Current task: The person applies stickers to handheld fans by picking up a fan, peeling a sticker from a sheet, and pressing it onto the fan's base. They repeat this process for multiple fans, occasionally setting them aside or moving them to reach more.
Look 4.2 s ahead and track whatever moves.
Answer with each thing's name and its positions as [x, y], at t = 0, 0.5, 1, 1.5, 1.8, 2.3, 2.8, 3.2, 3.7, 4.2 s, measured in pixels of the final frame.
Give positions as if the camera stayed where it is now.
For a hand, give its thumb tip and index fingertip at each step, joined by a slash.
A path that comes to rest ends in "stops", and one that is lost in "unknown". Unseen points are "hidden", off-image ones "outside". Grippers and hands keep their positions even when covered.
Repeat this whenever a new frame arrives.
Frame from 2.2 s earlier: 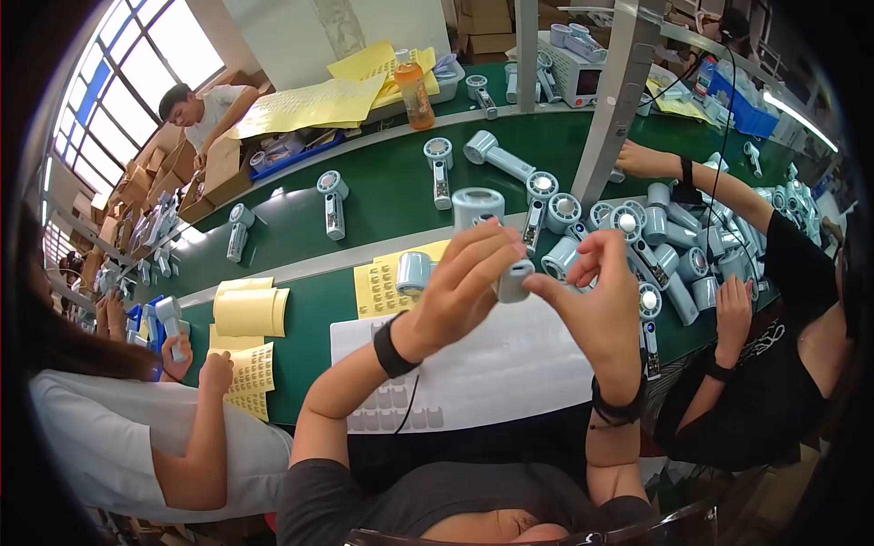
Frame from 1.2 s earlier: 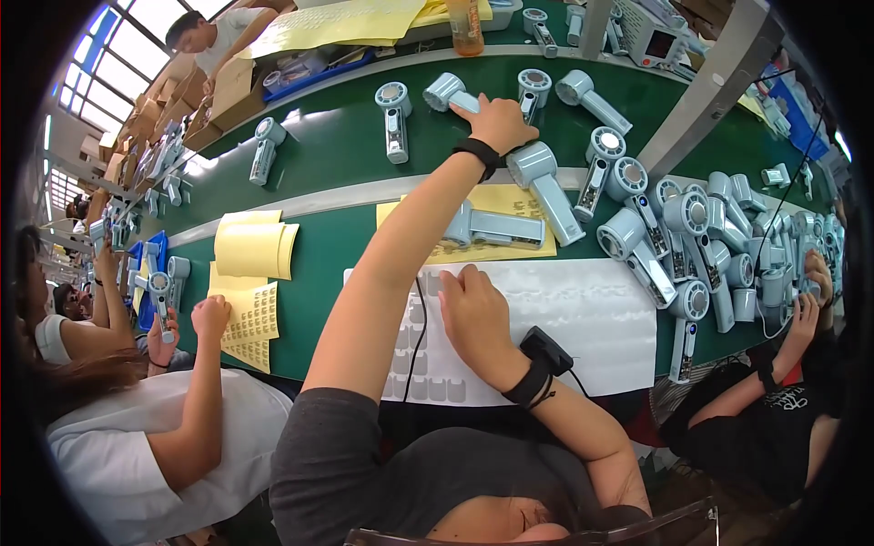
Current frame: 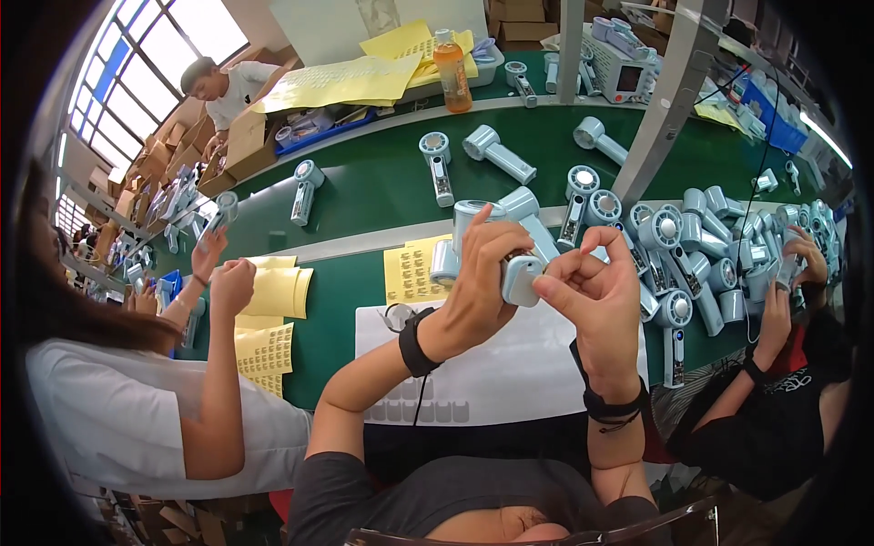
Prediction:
light blue handheld fan: [494, 253] [511, 261] [457, 166] [505, 160] [510, 180] [520, 198] [480, 172] [461, 185] [348, 334] [428, 375]
light blue handheld fan: [437, 167] [437, 167] [437, 167] [437, 167] [437, 167] [437, 167] [437, 167] [557, 145] [506, 199] [518, 238]
small gray sticker: [526, 284] [530, 293] [528, 259] [526, 235] [517, 244] [522, 253] [616, 258] [565, 115] [530, 166] [539, 249]
left hand: [530, 269]/[527, 243] [531, 281]/[535, 250] [471, 189]/[473, 165] [501, 221]/[498, 187] [502, 252]/[517, 213] [510, 250]/[516, 216] [478, 198]/[481, 174] [468, 226]/[470, 202] [439, 313]/[403, 296] [504, 339]/[474, 303]
right hand: [539, 282]/[578, 246] [538, 290]/[586, 258] [557, 263]/[574, 258] [526, 243]/[531, 237] [526, 233]/[535, 230] [539, 254]/[546, 253] [608, 282]/[625, 251] [550, 164]/[561, 124] [527, 224]/[547, 171] [550, 263]/[568, 238]

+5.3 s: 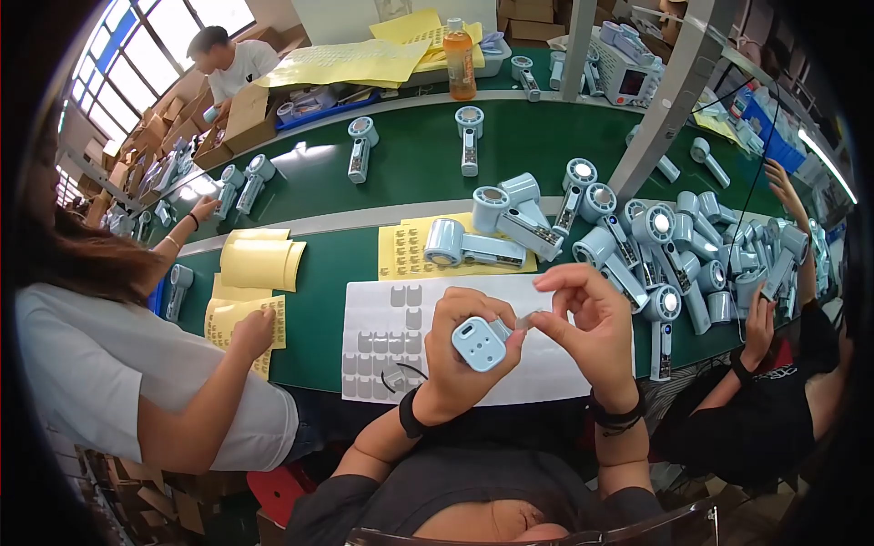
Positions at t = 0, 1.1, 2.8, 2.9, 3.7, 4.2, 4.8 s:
light blue handheld fan: [478, 341] hidden [565, 121] stops
light blue handheld fan: [468, 139] [468, 139] [468, 139] [572, 115] [562, 61] [535, 175] [585, 228]
small gray sticker: [524, 322] [511, 340] hidden hidden hidden hidden hidden
small gray sticker: hidden hidden hidden hidden hidden [545, 284] [560, 268]
right hand: [533, 318]/[539, 291] [518, 345]/[525, 334] [420, 318]/[423, 303] [420, 314]/[423, 300] [409, 311]/[407, 298] [546, 277]/[562, 256] [569, 260]/[607, 229]

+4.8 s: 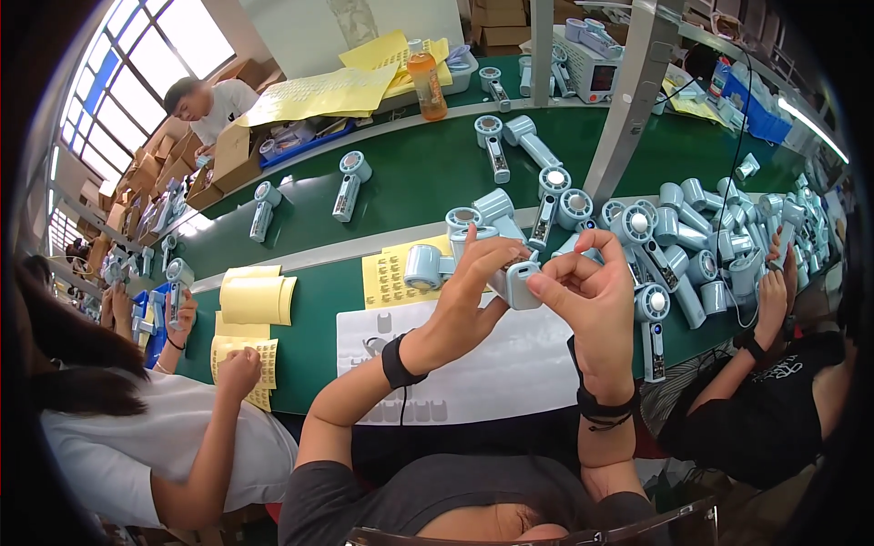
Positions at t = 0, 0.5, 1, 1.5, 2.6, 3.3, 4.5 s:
light blue handheld fan: [503, 269] [499, 262] [403, 165] [501, 148] stops
light blue handheld fan: [492, 146] [492, 146] [492, 146] [492, 146] [529, 107] [553, 296] [573, 314]
small gray sticker: hidden hidden hidden hidden [489, 328] [604, 333] [567, 331]
left hand: [512, 293]/[521, 254] [504, 285]/[518, 242] [430, 178]/[450, 165] [514, 164]/[535, 147] [522, 113]/[513, 99] [551, 293]/[535, 242] [552, 329]/[571, 296]
right hand: [532, 281]/[571, 243] [535, 261]/[572, 241] [417, 353]/[415, 340] [409, 355]/[409, 345] [486, 334]/[494, 323] [607, 324]/[633, 296] [566, 331]/[610, 304]

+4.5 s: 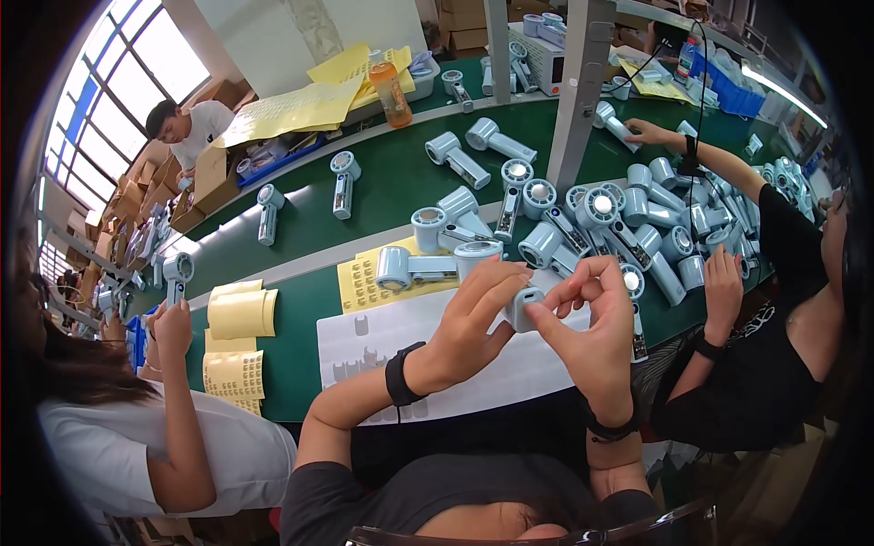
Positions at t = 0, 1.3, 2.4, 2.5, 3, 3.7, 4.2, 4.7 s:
light blue handheld fan: [500, 283] [602, 140] stops
light blue handheld fan: [456, 158] [489, 145] [457, 166] [477, 199] [507, 250] [502, 235] [417, 147] [507, 137]
light blue handheld fan: [343, 183] [343, 183] [343, 183] [343, 183] [343, 183] [343, 183] [343, 183] [452, 150]
small gray sticker: hidden hidden [522, 324] [541, 308] [527, 284] [514, 286] hidden hidden
left hand: [519, 315]/[529, 278] [477, 172]/[497, 158] [475, 195]/[447, 149] [484, 233]/[474, 178] [506, 290]/[521, 248] [493, 281]/[521, 251] [433, 182]/[452, 167] [491, 157]/[497, 140]
right hand: [528, 313]/[569, 282] [389, 370]/[387, 365] [523, 325]/[529, 311] [544, 308]/[555, 281] [529, 281]/[572, 249] [524, 281]/[566, 256] [470, 338]/[482, 320] [441, 402]/[428, 390]

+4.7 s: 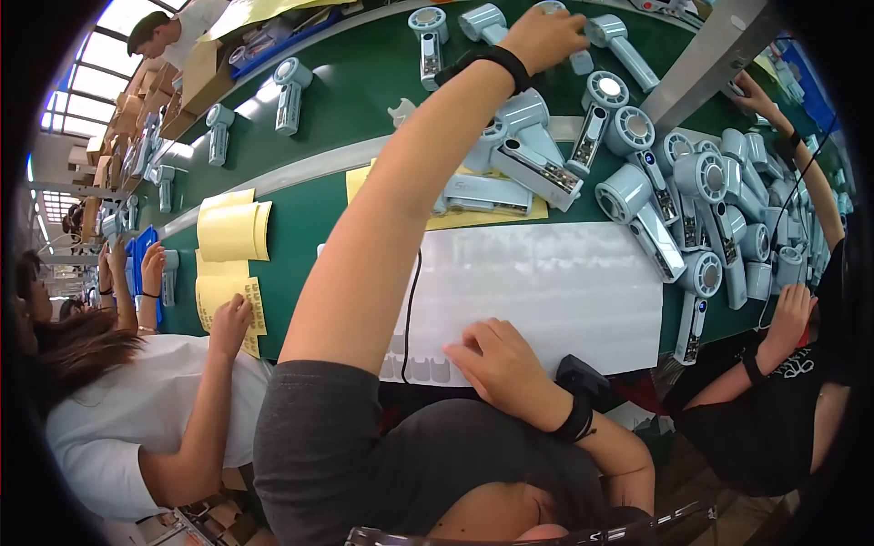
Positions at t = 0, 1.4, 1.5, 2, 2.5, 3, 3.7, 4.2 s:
light blue handheld fan: [569, 38] hidden hidden hidden [525, 23] stops
light blue handheld fan: [429, 44] [429, 44] [429, 44] [429, 44] [429, 44] [563, 33] [406, 56] [377, 71]
small gray sticker: hidden [603, 256] [600, 248] [600, 238] hidden hidden hidden hidden
left hand: [564, 55]/[575, 37] [546, 210]/[603, 175] [554, 217]/[614, 183] [554, 219]/[616, 190] [507, 67]/[539, 59] [565, 51]/[594, 40] outside [400, 77]/[347, 32]
right hand: [464, 360]/[452, 346] [616, 251]/[667, 194] [613, 248]/[666, 194] [608, 242]/[668, 194] [571, 247]/[595, 231] [510, 314]/[514, 297] [433, 367]/[428, 355] [429, 360]/[430, 352]

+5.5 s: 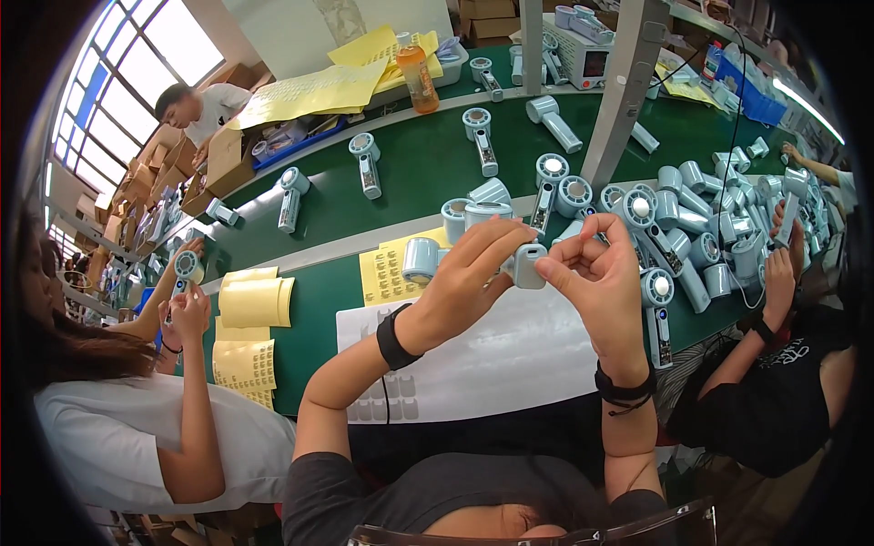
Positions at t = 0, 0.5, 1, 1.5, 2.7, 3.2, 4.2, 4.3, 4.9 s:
light blue handheld fan: [505, 243] [512, 239] [474, 112] [545, 133] stops
light blue handheld fan: [481, 141] [481, 141] [481, 141] [515, 120] [305, 245] [321, 277] [449, 276] [449, 276] [457, 270]
small gray sticker: hidden hidden hidden hidden hidden [415, 374] [509, 285] stops
left hand: [513, 276]/[532, 233] [511, 277]/[530, 234] [470, 166]/[495, 150] [532, 150]/[548, 144] [384, 205]/[347, 171] [424, 235]/[399, 188] [490, 287]/[505, 241] stops
right hand: [539, 263]/[577, 233] [531, 265]/[575, 237] [541, 264]/[564, 255] [518, 313]/[527, 301] [409, 378]/[411, 369] [419, 374]/[423, 366] [517, 279]/[552, 235] [517, 279]/[554, 235] [513, 282]/[561, 252]

